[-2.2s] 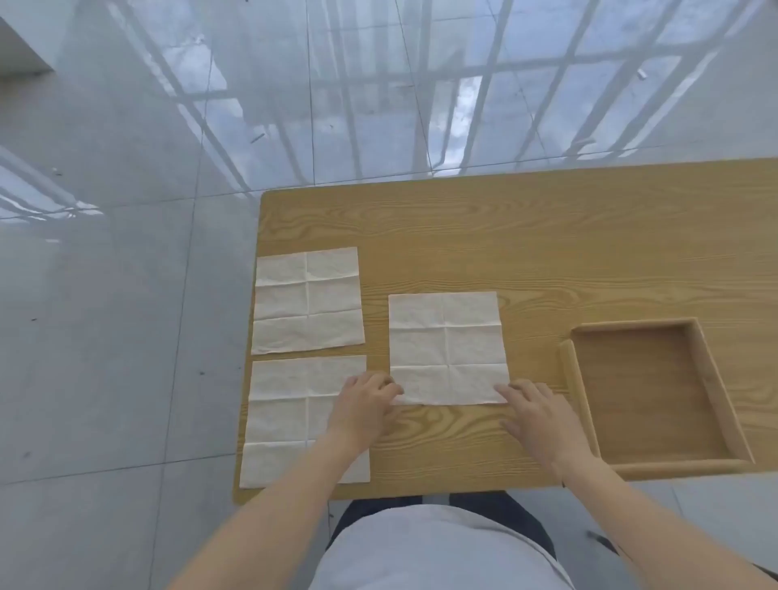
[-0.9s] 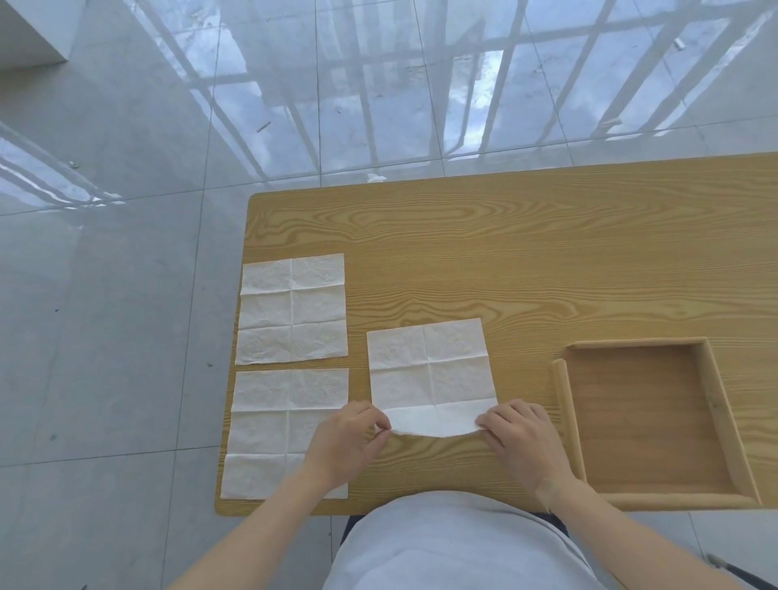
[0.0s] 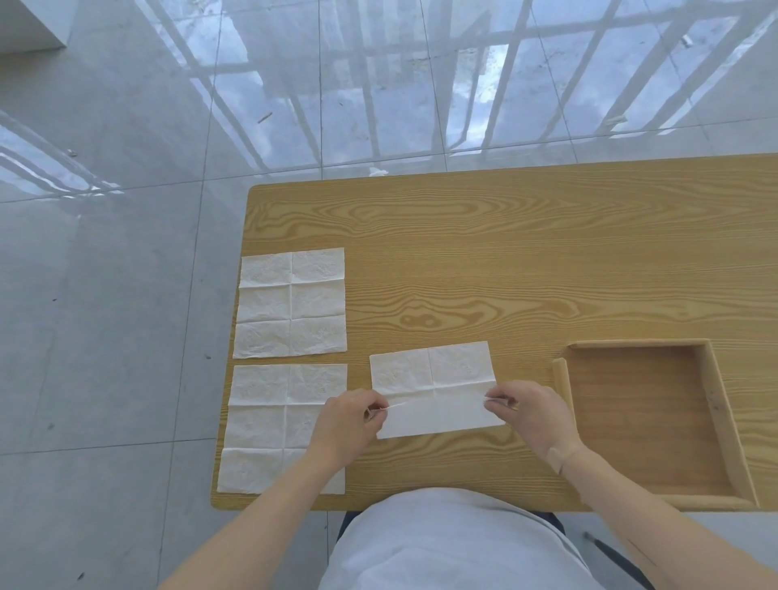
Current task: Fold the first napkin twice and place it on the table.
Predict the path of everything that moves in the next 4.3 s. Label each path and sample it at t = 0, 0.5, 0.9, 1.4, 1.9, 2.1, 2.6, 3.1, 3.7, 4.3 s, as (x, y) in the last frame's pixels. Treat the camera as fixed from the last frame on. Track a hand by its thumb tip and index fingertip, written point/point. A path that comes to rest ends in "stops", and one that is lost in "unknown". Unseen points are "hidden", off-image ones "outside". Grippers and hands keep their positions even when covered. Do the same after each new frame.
white paper napkin: (434, 389) (434, 388) (433, 388) (434, 390) (438, 388) (439, 371) (437, 373) (433, 388) stops
left hand: (383, 411)/(386, 410) (376, 401)/(377, 403) (371, 400)/(369, 397) (385, 401)/(383, 394) (385, 391)/(385, 392) (383, 370)/(384, 371) (379, 388)/(379, 388) (389, 410)/(388, 397) (433, 409)/(418, 370) (413, 404)/(397, 364)
right hand: (488, 401)/(488, 403) (493, 389)/(493, 393) (496, 391)/(499, 379) (489, 394)/(488, 387) (494, 386)/(496, 386) (501, 371)/(503, 371) (500, 394)/(500, 393) (485, 410)/(480, 391) (441, 406)/(449, 367) (472, 408)/(491, 369)

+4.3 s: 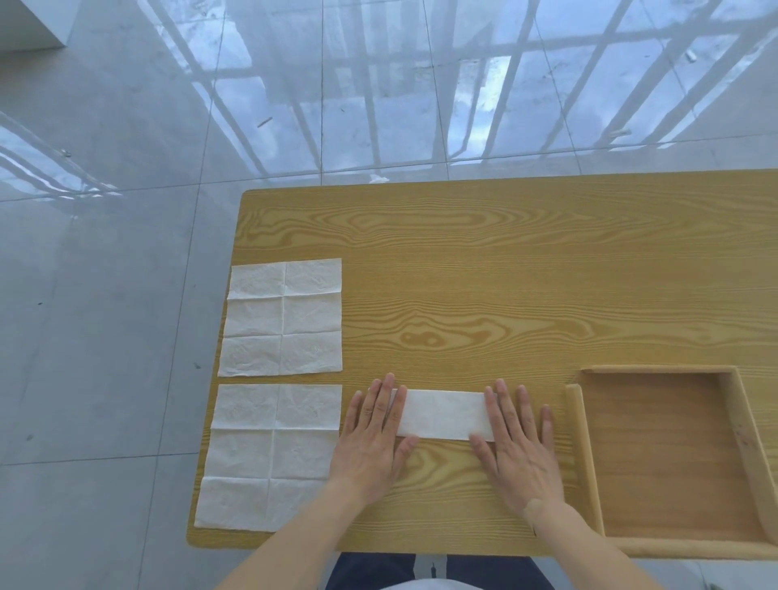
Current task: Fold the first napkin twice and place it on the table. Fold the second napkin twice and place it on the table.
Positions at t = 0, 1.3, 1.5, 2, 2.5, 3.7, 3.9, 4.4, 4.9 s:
white paper napkin: (441, 414) (440, 414) (463, 416) (485, 413) (464, 412) (452, 384) stops
left hand: (413, 432)/(396, 386) (394, 415)/(391, 409) (431, 412)/(427, 406) (498, 422)/(482, 411) (447, 478)/(448, 434) (381, 487)/(384, 444) (341, 528)/(349, 480) outside (200, 589)/(210, 537)
right hand: (477, 437)/(498, 394) (483, 488)/(516, 439) (484, 488)/(516, 439) (488, 492)/(515, 442) (479, 500)/(488, 443) (436, 498)/(444, 478) (416, 534)/(424, 511) outside outside/(310, 550)

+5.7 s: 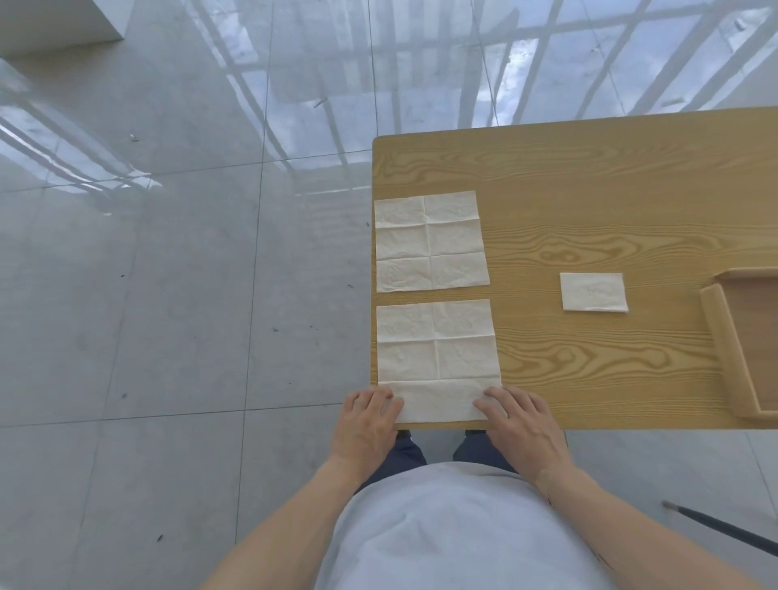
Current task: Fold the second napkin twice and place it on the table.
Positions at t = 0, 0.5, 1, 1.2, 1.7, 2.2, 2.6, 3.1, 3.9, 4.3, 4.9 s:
white paper napkin: (438, 360) (444, 376) (443, 357) (442, 356) (442, 358) (445, 357) (446, 356) (451, 325) (443, 356) (447, 355) (439, 357)
left hand: (388, 442)/(394, 413) (391, 429)/(392, 427) (390, 375)/(393, 376) (387, 364)/(389, 362) (388, 362)/(384, 352) (400, 352)/(396, 350) (397, 350)/(397, 350) (396, 326)/(395, 329) (396, 378)/(390, 375) (445, 371)/(435, 338) (409, 374)/(394, 337)
right hand: (504, 437)/(484, 410) (505, 429)/(502, 426) (503, 377)/(501, 377) (499, 362)/(497, 368) (496, 371)/(496, 350) (494, 370)/(495, 361) (491, 356)/(494, 356) (507, 338)/(509, 336) (503, 381)/(503, 369) (457, 378)/(463, 340) (471, 381)/(485, 341)

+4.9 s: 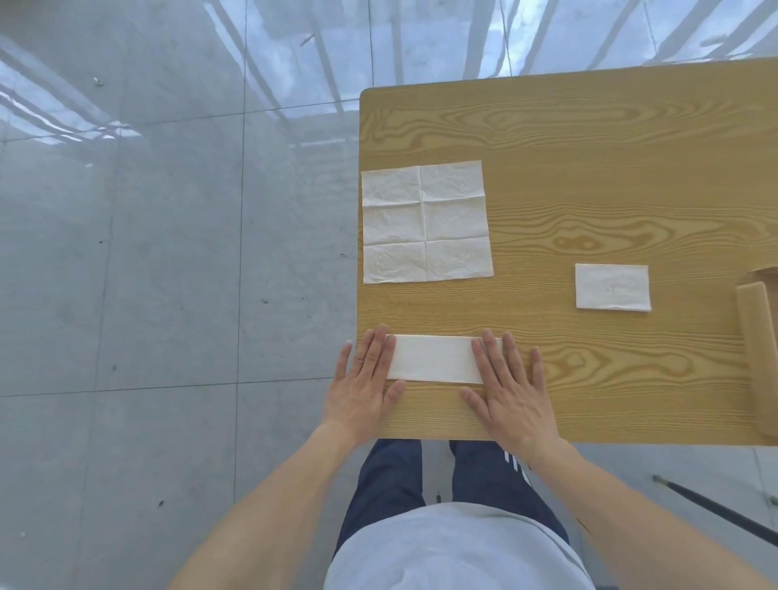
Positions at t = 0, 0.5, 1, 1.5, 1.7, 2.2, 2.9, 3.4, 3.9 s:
white paper napkin: (433, 359) (438, 360) (437, 358) (451, 361) (480, 364) (486, 361) (469, 360) (468, 361) (494, 347)
left hand: (399, 379)/(383, 336) (388, 367)/(384, 325) (376, 362)/(380, 341) (420, 355)/(410, 350) (463, 359)/(453, 351) (500, 363)/(488, 354) (438, 345)/(430, 323) (442, 349)/(439, 336) (464, 340)/(466, 334)
right hand: (467, 387)/(485, 341) (518, 396)/(553, 343) (524, 416)/(568, 345) (528, 419)/(568, 346) (530, 418)/(572, 345) (546, 417)/(576, 353) (495, 366)/(502, 328) (485, 362)/(493, 340) (517, 352)/(521, 348)

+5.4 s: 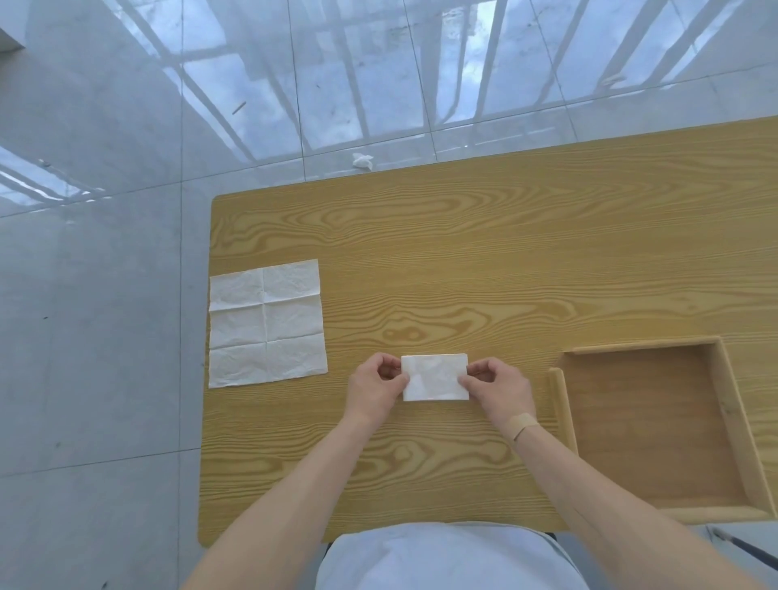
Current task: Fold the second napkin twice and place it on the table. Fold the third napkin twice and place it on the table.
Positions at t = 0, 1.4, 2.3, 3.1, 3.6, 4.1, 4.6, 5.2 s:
white paper napkin: (266, 322) (266, 322) (266, 322) (266, 322) (266, 322) (268, 333) (262, 377) (254, 383)
left hand: (407, 379)/(404, 370) (406, 377)/(400, 372) (393, 396)/(388, 392) (240, 441)/(240, 429) (212, 396)/(215, 384) (212, 383)/(211, 386) (206, 425)/(204, 428) (200, 419)/(197, 422)
right hand: (461, 377)/(465, 375) (461, 377)/(469, 376) (467, 391)/(473, 388) (318, 421)/(328, 402) (307, 388)/(309, 369) (318, 387)/(317, 391) (309, 450)/(311, 422) (299, 420)/(299, 420)

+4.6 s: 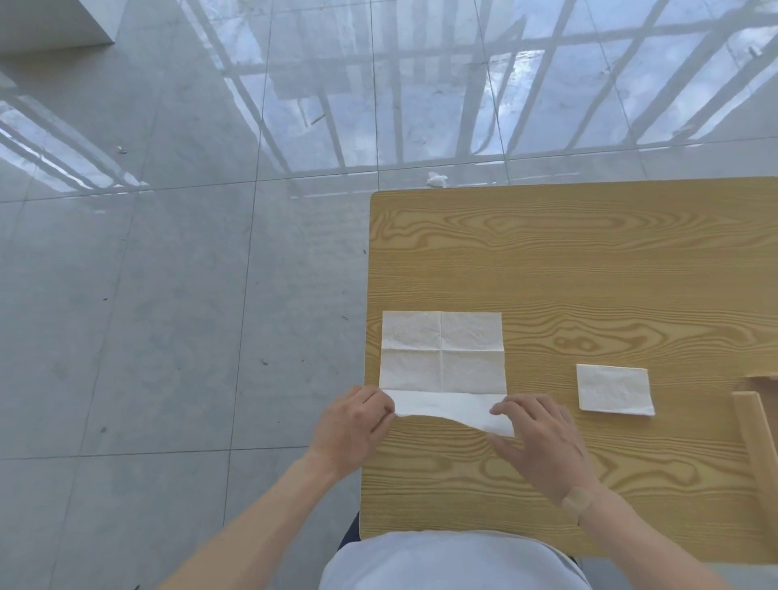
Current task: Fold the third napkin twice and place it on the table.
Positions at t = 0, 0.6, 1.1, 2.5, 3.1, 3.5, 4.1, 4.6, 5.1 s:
white paper napkin: (442, 370) (441, 374) (440, 373) (441, 374) (448, 351) (445, 389) stops
left hand: (389, 412)/(387, 415) (387, 405)/(388, 408) (384, 376)/(383, 375) (392, 366)/(392, 366) (387, 352)/(388, 352) (382, 411)/(388, 409) (437, 406)/(433, 374) (443, 410)/(430, 370) (399, 406)/(387, 368)
right hand: (493, 450)/(496, 421) (495, 416)/(494, 416) (495, 376)/(491, 379) (493, 379)/(495, 374) (508, 366)/(510, 363) (507, 420)/(508, 415) (455, 412)/(460, 374) (448, 415)/(453, 376) (480, 419)/(493, 379)

